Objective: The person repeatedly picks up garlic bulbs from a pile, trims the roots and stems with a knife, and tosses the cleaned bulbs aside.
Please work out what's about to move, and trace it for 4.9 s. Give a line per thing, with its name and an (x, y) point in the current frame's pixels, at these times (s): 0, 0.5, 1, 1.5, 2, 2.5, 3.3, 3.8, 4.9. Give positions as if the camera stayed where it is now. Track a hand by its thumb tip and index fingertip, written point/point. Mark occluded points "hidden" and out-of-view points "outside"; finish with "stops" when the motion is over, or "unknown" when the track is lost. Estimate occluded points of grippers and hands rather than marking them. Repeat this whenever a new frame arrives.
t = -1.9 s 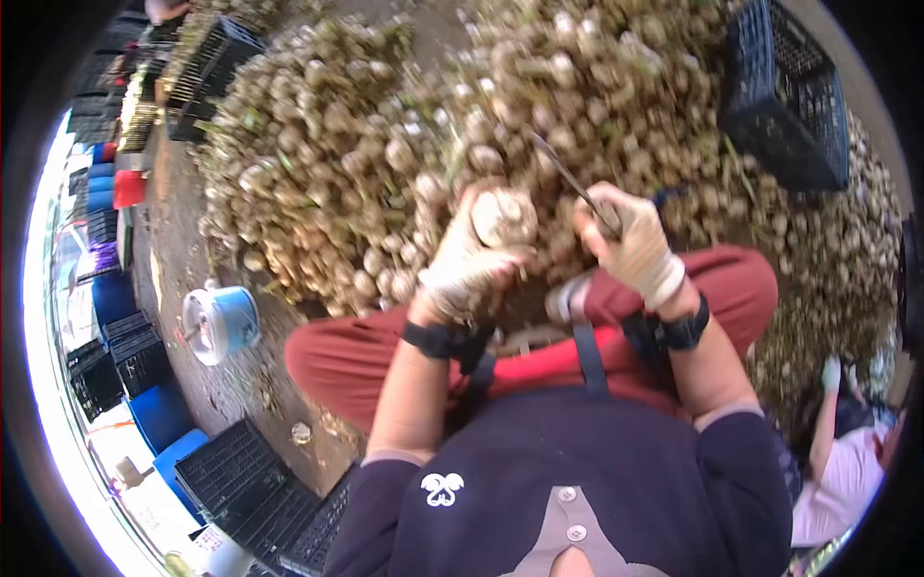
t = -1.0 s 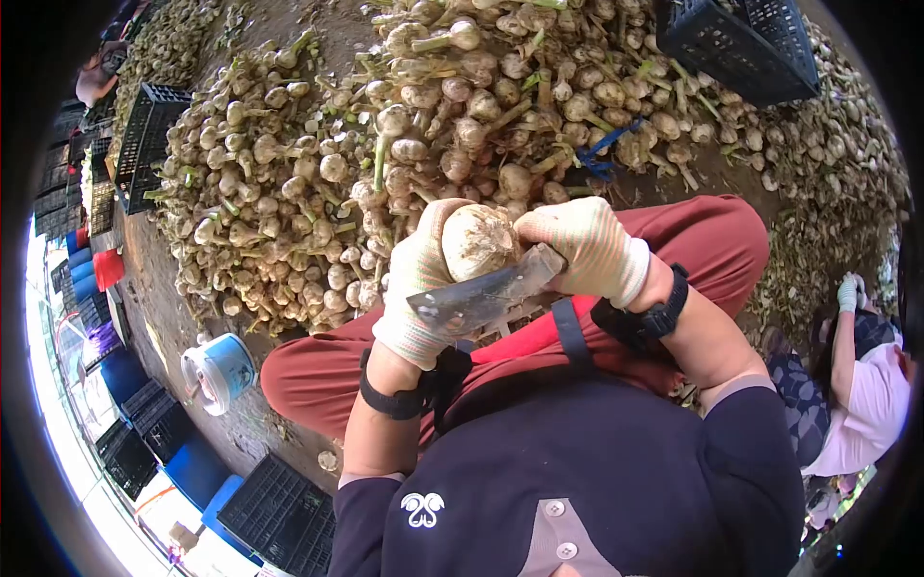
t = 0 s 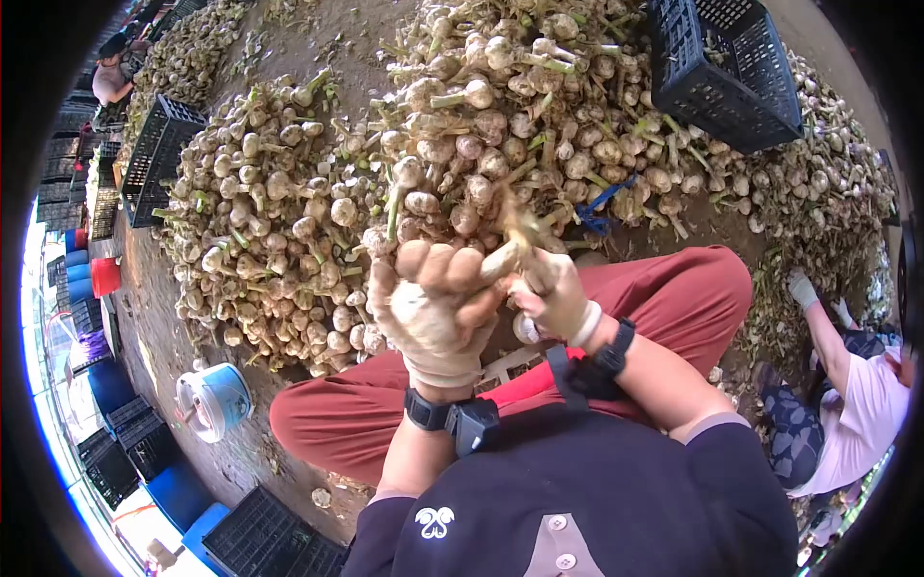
curved knife: (523, 242) (526, 202) (486, 281) (481, 341) (536, 319) (544, 209) (521, 265) (513, 211) (518, 266)
garlic bulb: hidden hidden (437, 274) (478, 296) (499, 337) (433, 275) (415, 312) hidden hidden
left hand: (360, 260)/(400, 284) (447, 286)/(420, 282) (463, 309)/(429, 239) (506, 346)/(497, 297) (530, 366)/(530, 339) (428, 297)/(440, 235) (423, 328)/(419, 288) (367, 277)/(363, 272) (452, 294)/(442, 260)
right hand: (507, 281)/(508, 281) (501, 259)/(501, 257) (524, 286)/(518, 270) (535, 322)/(520, 297) (533, 284)/(532, 280) (533, 267)/(536, 269) (504, 285)/(502, 282) (499, 269)/(501, 269) (513, 283)/(510, 276)

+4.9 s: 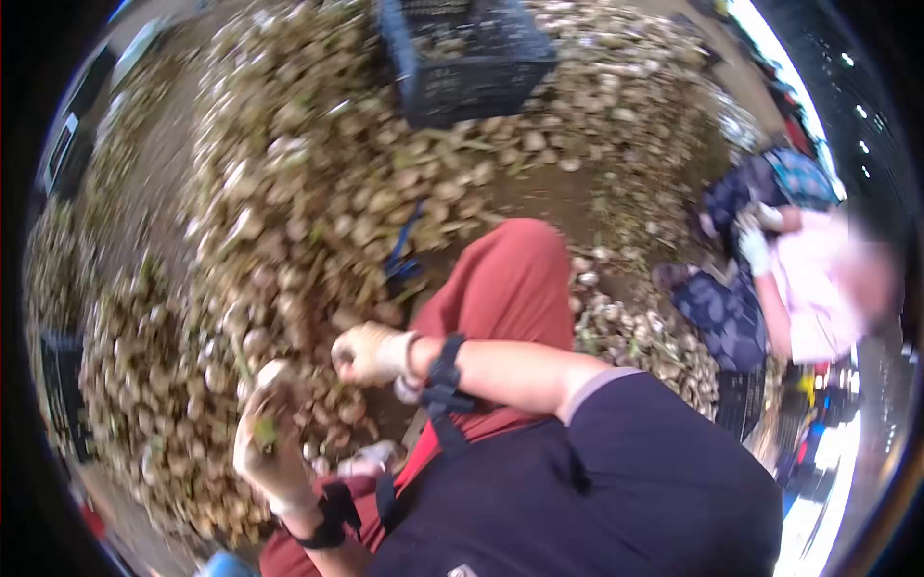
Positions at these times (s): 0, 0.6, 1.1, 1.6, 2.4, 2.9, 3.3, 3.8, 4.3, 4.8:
curved knife: (344, 355) (303, 391) (332, 434) (314, 305) (307, 383) (340, 436) (333, 342) (313, 346) (304, 299) (337, 339)
garlic bulb: (279, 387) (282, 419) (297, 422) (175, 497) hidden hidden hidden hidden hidden hidden
garlic bulb: hidden hidden hidden hidden (270, 405) (307, 428) (294, 439) (246, 438) hidden hidden
left hand: (285, 417)/(263, 395) (315, 428)/(295, 400) (335, 433)/(311, 415) (202, 516)/(196, 480) (285, 416)/(274, 387) (337, 445)/(302, 416) (325, 446)/(276, 416) (258, 453)/(241, 414) (276, 410)/(286, 406) (334, 389)/(332, 380)
right hand: (348, 372)/(344, 367) (345, 390)/(329, 377) (346, 404)/(329, 394) (334, 342)/(332, 344) (349, 377)/(334, 368) (351, 406)/(332, 397) (334, 361)/(333, 363) (330, 396)/(325, 394) (318, 363)/(319, 362) (331, 360)/(326, 355)

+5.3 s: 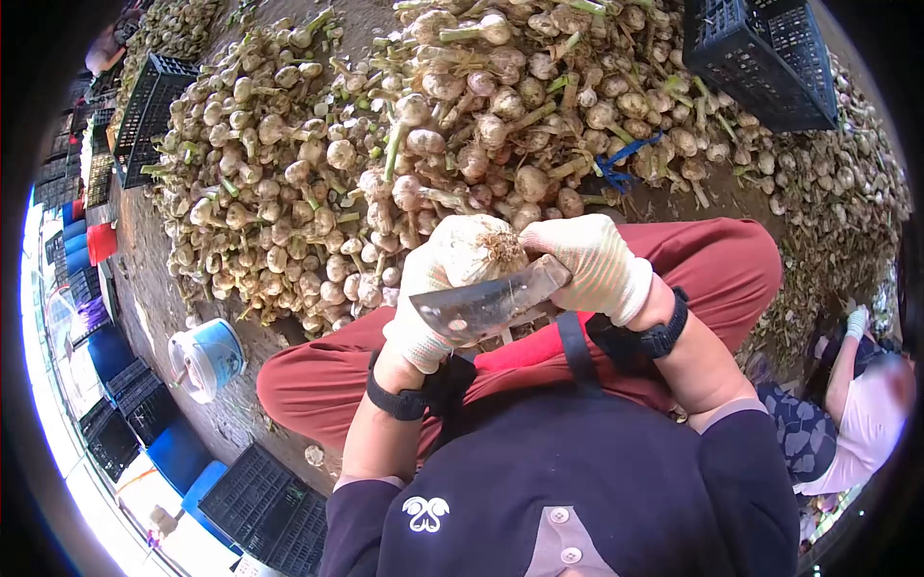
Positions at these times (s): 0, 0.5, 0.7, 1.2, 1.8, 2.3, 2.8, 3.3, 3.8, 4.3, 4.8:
curved knife: (491, 301) (534, 171) (552, 161) (531, 207) (520, 155) (530, 153) (515, 166) (510, 172) (506, 239) (526, 223) (462, 277)
garlic bulb: (475, 251) (499, 317) (434, 235) (399, 269) hidden hidden hidden hidden hidden hidden hidden
garlic bulb: hidden hidden hidden hidden hidden hidden hidden hidden (435, 269) (472, 177) (443, 241)
left hand: (519, 320)/(496, 242) (488, 343)/(521, 303) (389, 271)/(428, 192) (347, 249)/(389, 231) (436, 282)/(422, 280) (338, 293)/(361, 243) (372, 236)/(367, 226) (452, 236)/(434, 224) (457, 268)/(461, 252) (457, 311)/(431, 193) (472, 292)/(463, 226)
right hand: (537, 270)/(529, 251) (545, 190)/(547, 188) (548, 209)/(548, 210) (496, 253)/(500, 253) (492, 228)/(496, 231) (503, 227)/(503, 227) (497, 237)/(496, 235) (501, 239)/(501, 239) (529, 239)/(521, 227) (505, 261)/(505, 257) (526, 274)/(517, 249)

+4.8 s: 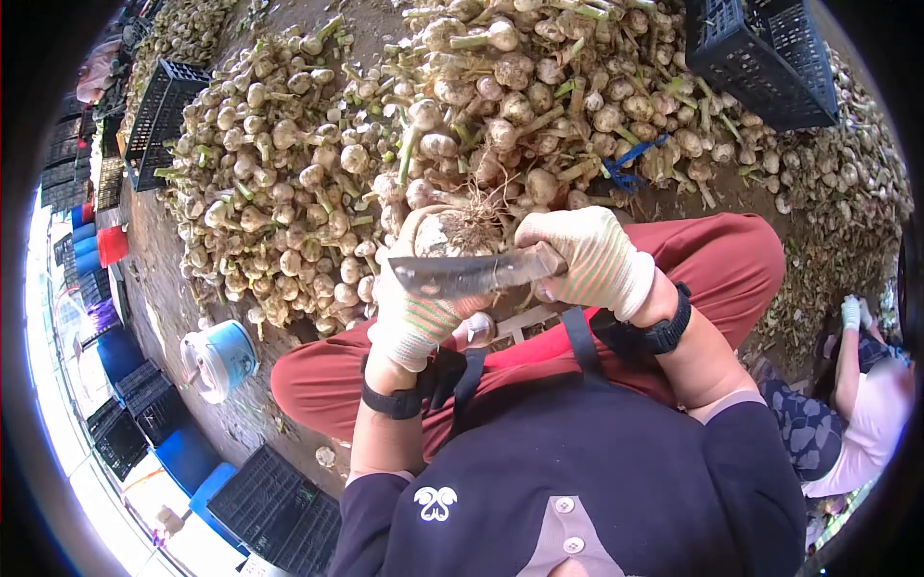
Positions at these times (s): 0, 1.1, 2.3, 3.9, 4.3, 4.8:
curved knife: (476, 273) (554, 206) (481, 258) (555, 136) (559, 122) (565, 122)
garlic bulb: (458, 238) (430, 257) (462, 232) hidden hidden hidden
left hand: (485, 287)/(477, 224) (454, 268)/(436, 230) (496, 280)/(484, 247) (407, 205)/(417, 202) (478, 213)/(454, 217) (465, 212)/(452, 207)
right hand: (537, 270)/(529, 245) (538, 217)/(537, 216) (539, 257)/(530, 235) (522, 204)/(523, 207) (526, 189)/(528, 191) (541, 187)/(543, 189)

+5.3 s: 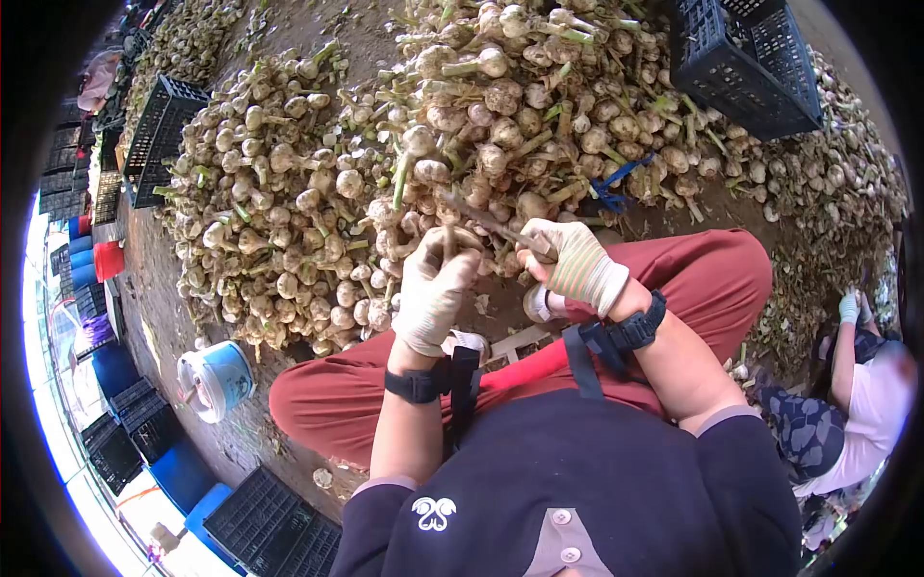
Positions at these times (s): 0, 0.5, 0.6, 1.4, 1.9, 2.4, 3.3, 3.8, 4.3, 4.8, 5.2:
curved knife: (498, 226) (549, 230) (544, 247) (476, 293) (508, 227) (554, 147) (487, 296) (530, 197) (528, 182) (504, 186) (533, 238)
garlic bulb: (453, 248) (423, 256) (419, 260) (468, 259) (442, 364) hidden hidden hidden hidden hidden hidden
garlic bulb: hidden hidden hidden hidden hidden hidden (482, 261) (421, 247) (251, 294) hidden hidden
left hand: (471, 254)/(470, 241) (457, 240)/(449, 222) (450, 239)/(432, 212) (493, 295)/(461, 241) (446, 358)/(442, 312) (478, 216)/(469, 220) (498, 297)/(481, 240) (426, 267)/(420, 213) (259, 297)/(263, 270) (423, 240)/(409, 233) (462, 256)/(459, 208)
right hand: (528, 259)/(524, 253) (534, 254)/(535, 250) (527, 265)/(527, 262) (534, 286)/(527, 258) (539, 241)/(539, 233) (545, 201)/(549, 202) (534, 280)/(524, 256) (535, 247)/(532, 243) (518, 251)/(519, 250) (501, 243)/(503, 244) (524, 255)/(522, 250)

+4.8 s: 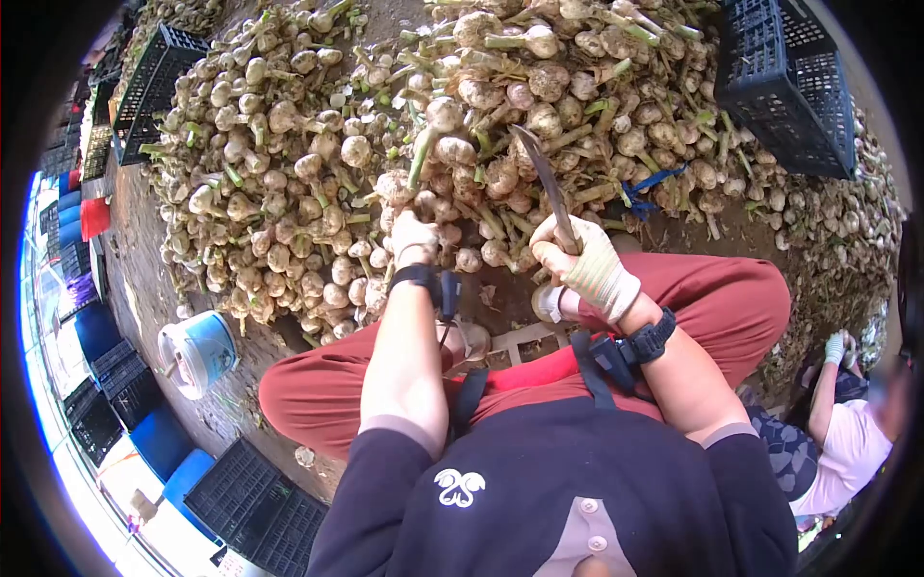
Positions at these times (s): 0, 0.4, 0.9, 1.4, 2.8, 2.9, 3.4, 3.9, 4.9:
curved knife: (549, 188) (568, 246) (522, 290) (526, 261) (571, 209) (592, 227) (535, 243) (560, 187) (529, 309)
garlic bulb: hidden (510, 229) (513, 270) (498, 248) (455, 276) (473, 276) (471, 282) hidden hidden
left hand: (434, 222)/(418, 212) (505, 271)/(500, 209) (539, 328)/(536, 296) (462, 250)/(494, 239) (493, 311)/(460, 243) (497, 299)/(469, 233) (461, 280)/(472, 243) (432, 230)/(415, 221) (551, 329)/(530, 263)
right hand: (537, 250)/(539, 253) (555, 263)/(554, 257) (569, 302)/(563, 279) (574, 283)/(567, 264) (572, 242)/(573, 237) (576, 243)/(574, 241) (545, 277)/(542, 269) (540, 250)/(540, 254) (565, 289)/(562, 272)

